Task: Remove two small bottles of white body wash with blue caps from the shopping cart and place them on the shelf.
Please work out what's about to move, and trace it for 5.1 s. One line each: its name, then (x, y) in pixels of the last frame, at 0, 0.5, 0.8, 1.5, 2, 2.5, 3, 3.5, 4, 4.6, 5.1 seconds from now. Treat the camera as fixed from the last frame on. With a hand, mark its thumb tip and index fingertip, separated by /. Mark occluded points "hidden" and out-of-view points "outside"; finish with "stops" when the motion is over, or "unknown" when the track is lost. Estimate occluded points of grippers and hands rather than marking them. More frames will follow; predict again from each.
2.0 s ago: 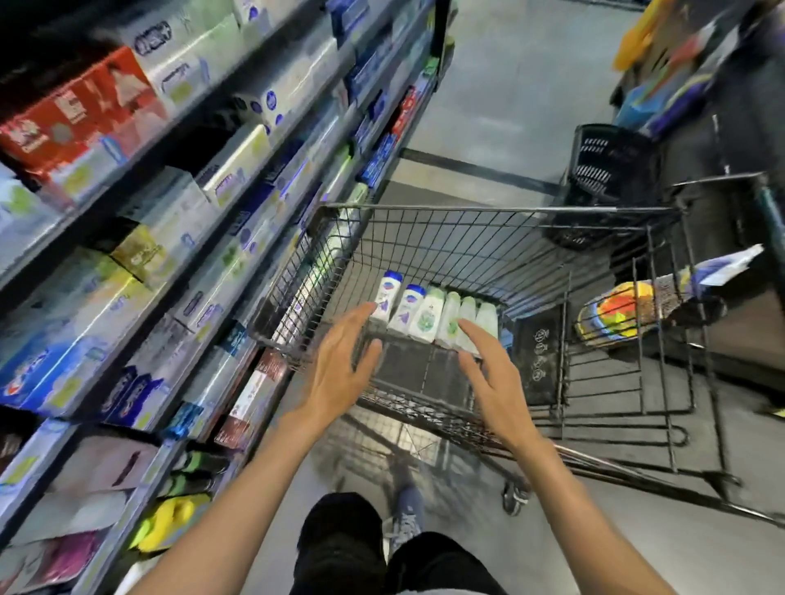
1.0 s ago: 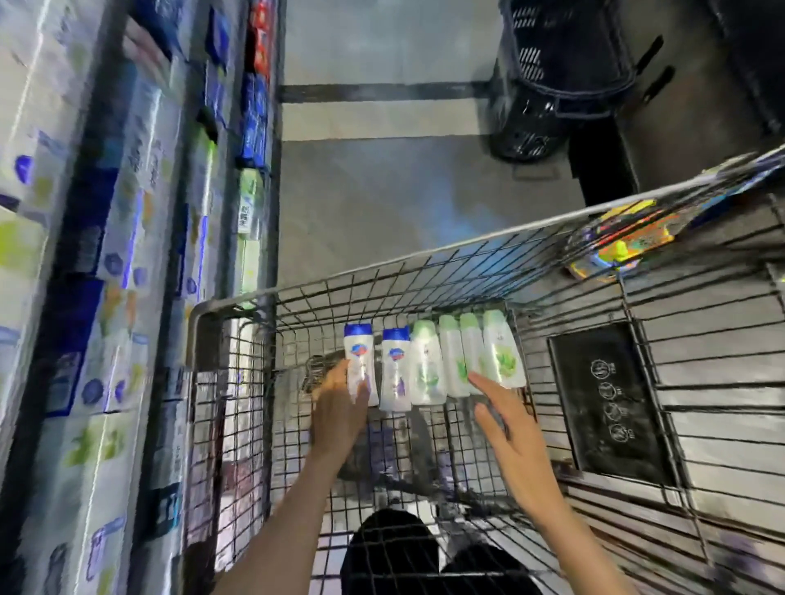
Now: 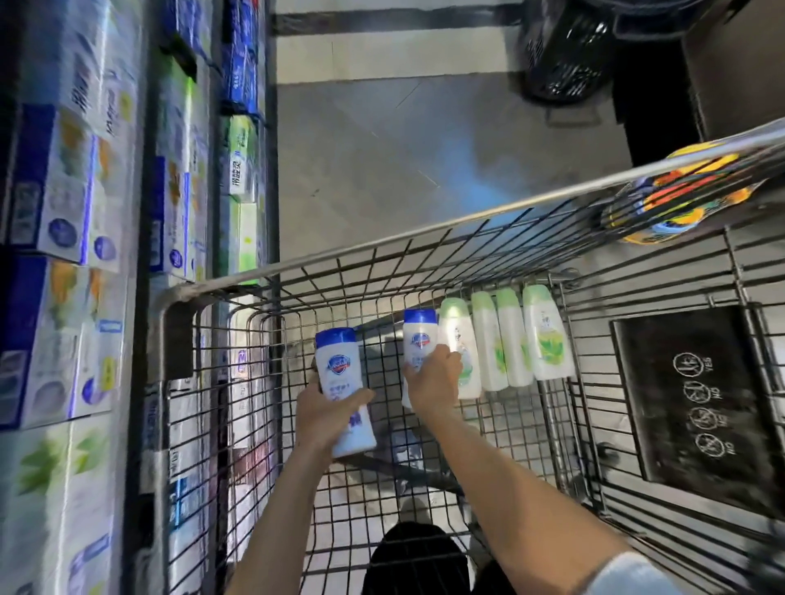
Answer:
white body wash bottle with blue cap: (345, 391) (328, 399) (322, 424) hidden hidden hidden hidden hidden hidden hidden hidden
white body wash bottle with blue cap: (421, 356) (401, 366) (395, 398) hidden hidden hidden hidden hidden hidden hidden hidden
left hand: (368, 395)/(353, 389) (353, 391)/(341, 389) (346, 419)/(332, 405) unknown
right hand: (407, 360)/(433, 352) (385, 373)/(417, 358) (370, 402)/(385, 397) unknown

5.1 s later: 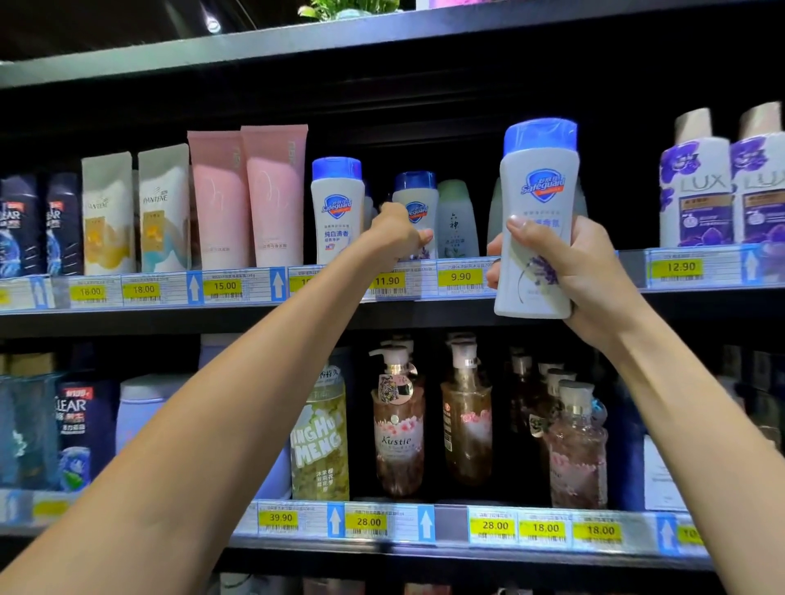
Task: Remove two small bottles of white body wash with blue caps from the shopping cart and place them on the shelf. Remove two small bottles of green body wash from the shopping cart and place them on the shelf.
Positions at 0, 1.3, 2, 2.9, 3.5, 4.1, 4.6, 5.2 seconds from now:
white body wash bottle with blue cap: (416, 218) (393, 224) hidden hidden hidden hidden hidden hidden
white body wash bottle with blue cap: (537, 218) (414, 210) (397, 213) (382, 210) (379, 214) hidden hidden hidden
left hand: (431, 228)/(401, 224) (391, 314)/(404, 286) (382, 310)/(393, 287) (377, 309)/(381, 289) (355, 333)/(361, 309) outside unknown
right hand: (508, 220)/(499, 228) (392, 242)/(413, 238) (388, 248)/(402, 241) (387, 247)/(391, 237) (517, 300)/(506, 289) outside unknown

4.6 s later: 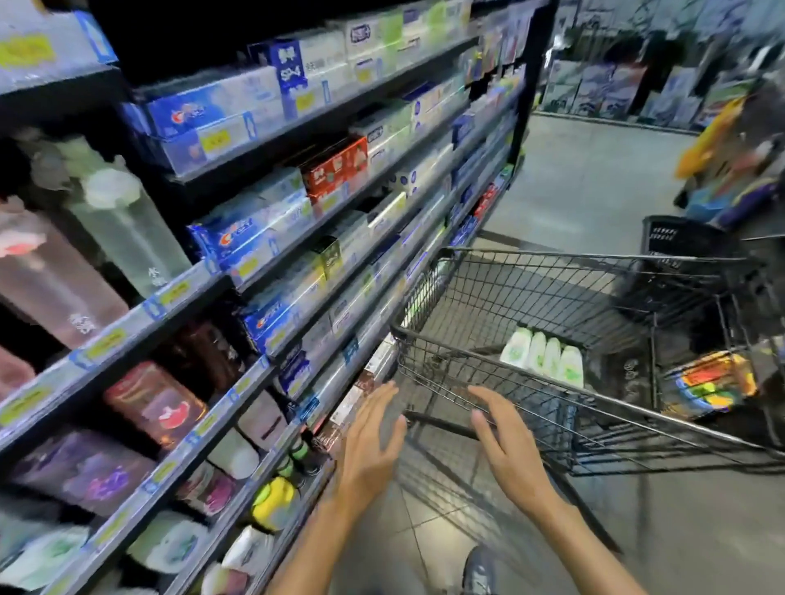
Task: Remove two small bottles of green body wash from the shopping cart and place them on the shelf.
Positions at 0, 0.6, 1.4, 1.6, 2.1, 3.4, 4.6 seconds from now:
green-capped bottle with blue-green label: (516, 348) (516, 348) (516, 348) (516, 348) (520, 349) (488, 330) (469, 285)
green-capped bottle with green leaf label: (536, 353) (536, 353) (536, 353) (536, 353) (536, 353) (522, 357) (516, 277)
left hand: (404, 415)/(398, 384) (529, 344)/(520, 325) (528, 303)/(523, 298) (519, 324)/(510, 321) (530, 356)/(513, 350) (499, 331)/(492, 334) (482, 280)/(468, 282)
right hand: (471, 411)/(463, 386) (603, 354)/(593, 339) (576, 319)/(580, 319) (559, 333)/(563, 334) (545, 353)/(547, 351) (514, 354)/(537, 359) (505, 275)/(507, 270)

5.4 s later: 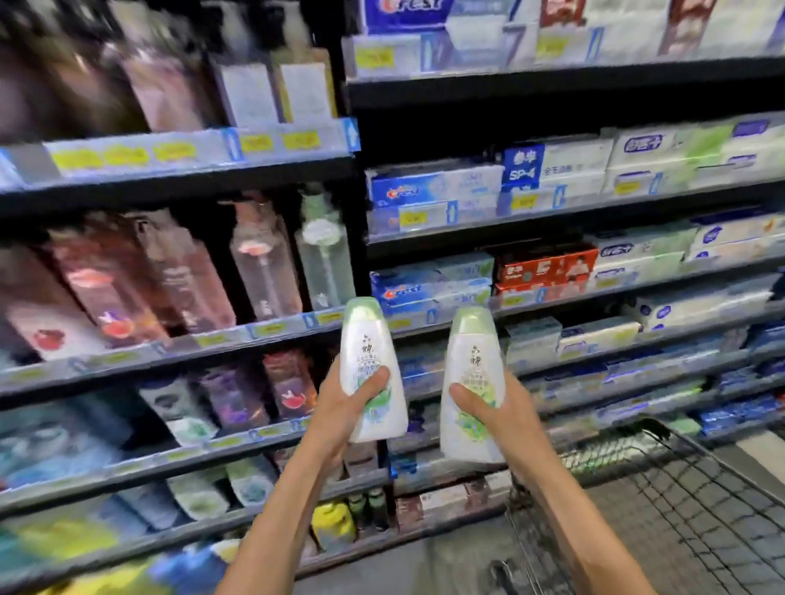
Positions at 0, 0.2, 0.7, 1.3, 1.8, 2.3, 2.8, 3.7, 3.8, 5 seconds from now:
green-capped bottle with blue-green label: (372, 369) (237, 337) outside outside outside outside outside outside stops
green-capped bottle with green leaf label: (473, 385) (349, 341) (34, 223) outside outside outside outside outside outside outside
left hand: (386, 373)/(373, 354) (260, 339)/(254, 319) outside outside outside outside outside outside outside outside
right hand: (450, 391)/(461, 373) (325, 347)/(336, 327) outside/(29, 196) outside outside outside outside outside outside outside

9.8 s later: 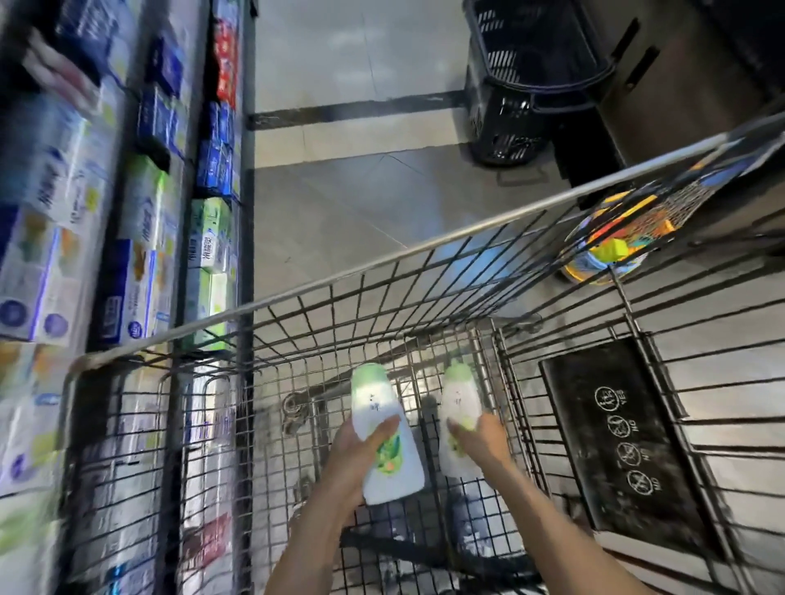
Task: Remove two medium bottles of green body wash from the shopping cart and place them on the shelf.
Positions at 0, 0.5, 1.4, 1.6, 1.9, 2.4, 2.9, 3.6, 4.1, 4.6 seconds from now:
green-capped bottle with green leaf label: (385, 433) (288, 534) hidden hidden hidden hidden hidden hidden hidden hidden
green-capped bottle with green leaf label: (461, 421) (401, 440) hidden hidden hidden hidden hidden hidden hidden hidden
left hand: (398, 421)/(390, 416) (295, 534)/(280, 510) unknown
right hand: (447, 425)/(462, 418) (374, 474)/(385, 422) unknown

